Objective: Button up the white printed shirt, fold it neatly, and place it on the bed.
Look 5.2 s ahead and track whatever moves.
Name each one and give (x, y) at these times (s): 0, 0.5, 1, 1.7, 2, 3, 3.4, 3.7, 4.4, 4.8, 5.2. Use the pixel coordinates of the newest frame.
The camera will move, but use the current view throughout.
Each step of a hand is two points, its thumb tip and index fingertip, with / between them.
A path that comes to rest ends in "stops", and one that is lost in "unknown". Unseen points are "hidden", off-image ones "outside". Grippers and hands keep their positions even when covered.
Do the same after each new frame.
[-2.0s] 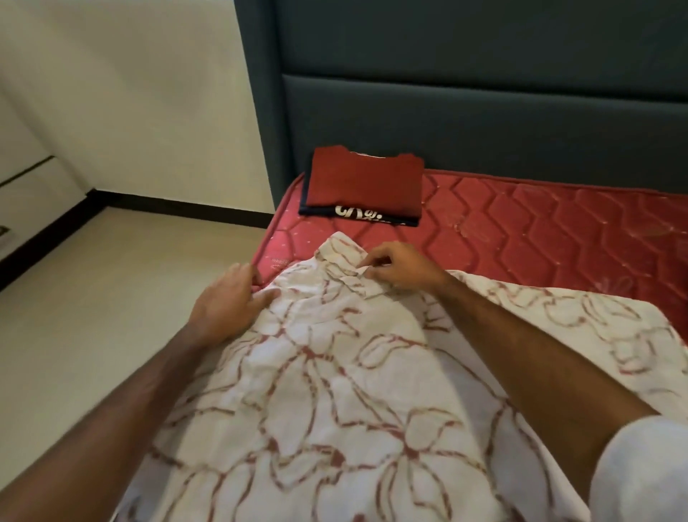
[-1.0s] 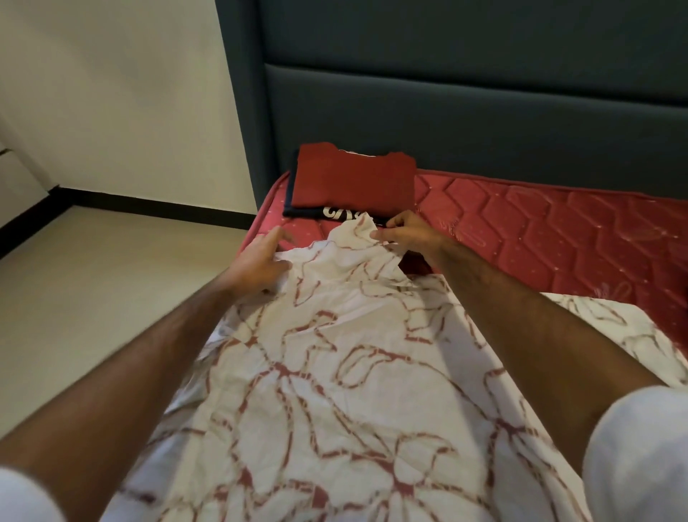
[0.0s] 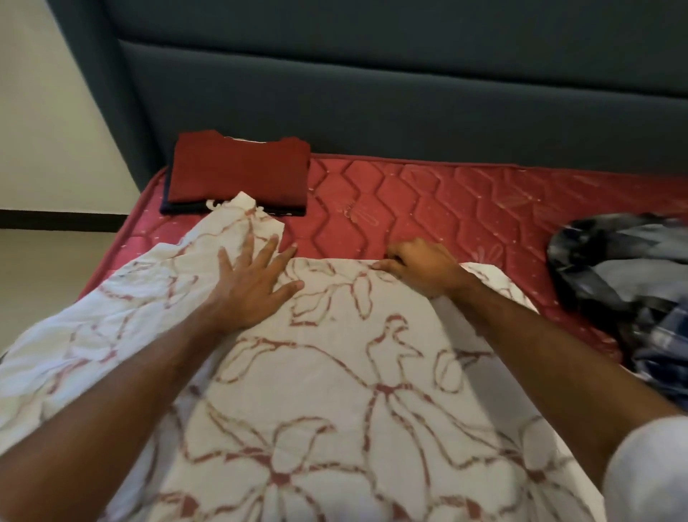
white shirt with red floral print: (312, 387) (331, 401) (334, 439) (313, 477) outside outside outside outside outside outside outside
left hand: (300, 282)/(293, 245) (315, 284)/(318, 245) (483, 437)/(466, 373) outside outside outside outside outside outside outside outside
right hand: (374, 263)/(396, 269) (545, 292)/(544, 278) (587, 415)/(586, 379) outside/(682, 502) outside outside outside outside outside outside outside

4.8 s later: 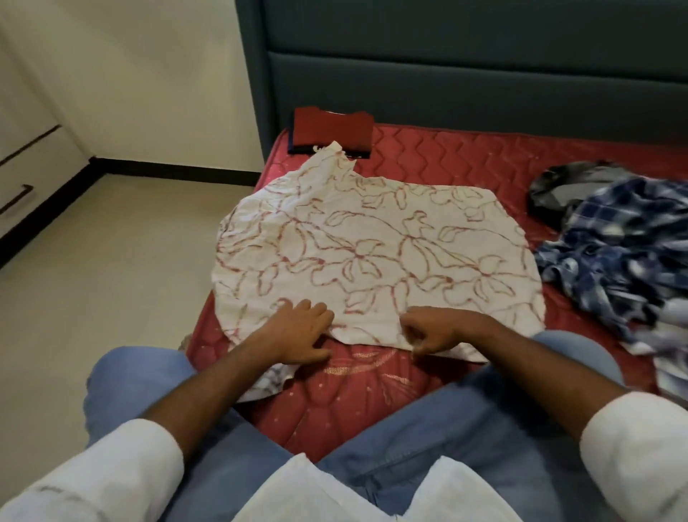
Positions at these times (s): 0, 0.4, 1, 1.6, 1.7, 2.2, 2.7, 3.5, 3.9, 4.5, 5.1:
white shirt with red floral print: (371, 264) (374, 267) (380, 265) (380, 261) (378, 256) (381, 229) (380, 235) (365, 221) (365, 225) (371, 229) (372, 228)
left hand: (331, 351)/(323, 325) (312, 354)/(320, 323) (331, 347)/(322, 333) (294, 329)/(288, 326) (284, 295)/(290, 296) (313, 206)/(320, 202) (321, 222)/(321, 207) (253, 258)/(248, 254) (247, 251)/(242, 252) (225, 256)/(221, 260) (268, 259)/(284, 229)
right hand: (413, 354)/(412, 337) (455, 348)/(429, 324) (454, 343)/(464, 343) (478, 332)/(476, 328) (484, 320)/(480, 316) (479, 246)/(473, 249) (495, 253)/(485, 247) (295, 221)/(300, 214) (303, 202)/(312, 209) (277, 275)/(266, 251) (302, 215)/(317, 206)

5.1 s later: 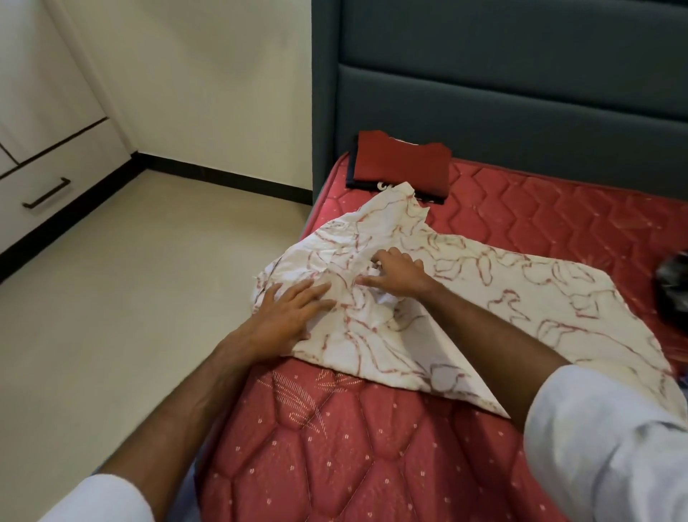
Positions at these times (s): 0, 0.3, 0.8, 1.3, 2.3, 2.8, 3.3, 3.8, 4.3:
white shirt with red floral print: (446, 312) (440, 311) (445, 311) (457, 322) (460, 321) (448, 319) (461, 328) (468, 389) (459, 389)
left hand: (306, 333)/(332, 296) (308, 331)/(320, 285) (306, 266)/(321, 295) (304, 308)/(305, 284) (336, 360)/(335, 310) (336, 383)/(366, 341) (348, 375)/(357, 372) (330, 436)/(345, 434) (399, 401)/(383, 402)
right hand: (355, 278)/(374, 264) (346, 270)/(358, 268) (349, 308)/(330, 296) (386, 324)/(383, 303) (398, 343)/(391, 314) (538, 429)/(503, 380) (583, 447)/(528, 397) outside/(536, 481) (598, 493)/(578, 452)

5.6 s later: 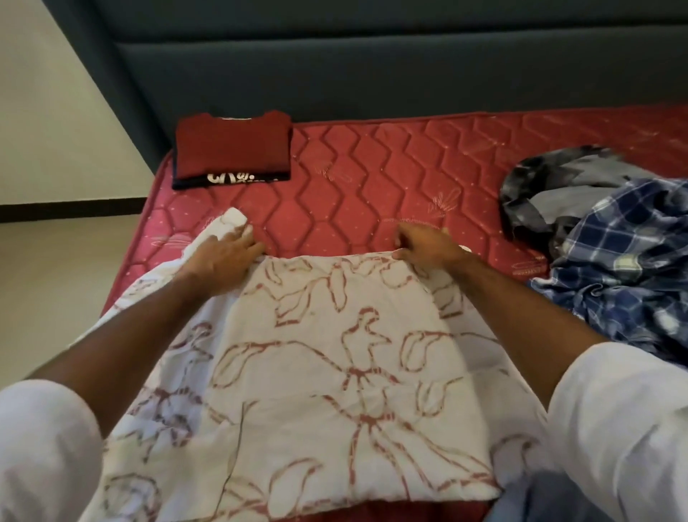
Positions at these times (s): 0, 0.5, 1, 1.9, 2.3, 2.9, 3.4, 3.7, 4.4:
white shirt with red floral print: (312, 377) (308, 375) (305, 412) (302, 403) (303, 403) (288, 420) (276, 419) (284, 413) (285, 418)
left hand: (251, 265)/(257, 251) (214, 240)/(211, 228) (176, 360)/(187, 343) (291, 356)/(285, 318) (242, 351)/(238, 329) (96, 383)/(126, 368) (126, 380)/(131, 379) (122, 374)/(102, 391) (121, 366)/(120, 370)
right hand: (395, 254)/(401, 247) (429, 244)/(418, 244) (446, 351)/(428, 336) (484, 316)/(498, 297) (361, 362)/(339, 334) (142, 431)/(141, 404) (186, 361)/(175, 372) (200, 336)/(189, 342) (218, 375)/(218, 323)

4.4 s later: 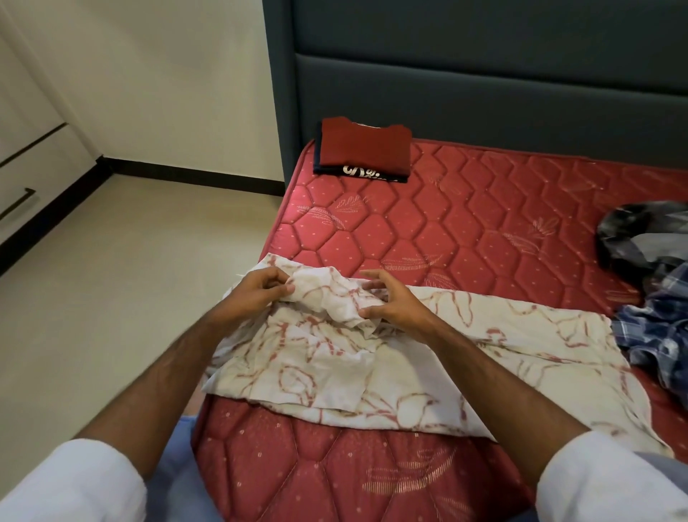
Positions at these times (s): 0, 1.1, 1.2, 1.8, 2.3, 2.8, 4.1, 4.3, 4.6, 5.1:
white shirt with red floral print: (409, 361) (411, 359) (411, 360) (410, 360) (408, 360) (411, 361) (426, 359) (431, 357) stops
left hand: (292, 290)/(289, 293) (284, 291)/(279, 295) (284, 291)/(280, 297) (294, 294)/(285, 295) (289, 283)/(281, 280) (329, 321)/(323, 292) (579, 374)/(583, 361) (579, 365)/(583, 358) (583, 371)/(585, 361) (579, 368)/(594, 341)
right hand: (359, 315)/(361, 278) (389, 312)/(383, 311) (390, 314)/(385, 312) (369, 294)/(371, 296) (379, 294)/(384, 286) (340, 317)/(343, 288) (612, 348)/(600, 369) (599, 354)/(586, 346) (584, 361)/(594, 336) (598, 349)/(601, 353)

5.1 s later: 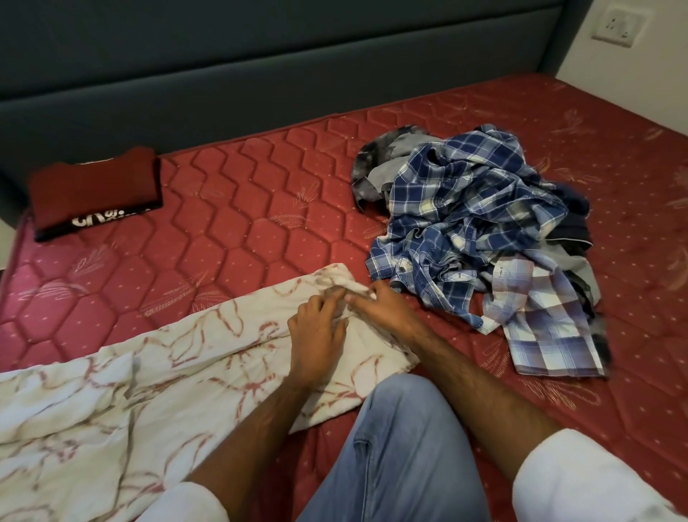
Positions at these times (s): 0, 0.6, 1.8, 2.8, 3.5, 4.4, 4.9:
white shirt with red floral print: (193, 393) (193, 391) (197, 393) (137, 427) (94, 442) (99, 436) (102, 435)
left hand: (342, 319)/(342, 290) (336, 319)/(319, 273) (343, 315)/(336, 298) (290, 299)/(313, 308) (163, 372)/(177, 367) (165, 384)/(144, 337) (128, 362)/(117, 339)
right hand: (342, 297)/(358, 294) (330, 321)/(326, 301) (346, 304)/(350, 302) (293, 294)/(290, 275) (214, 345)/(224, 325) (250, 337)/(252, 320) (248, 349)/(262, 334)

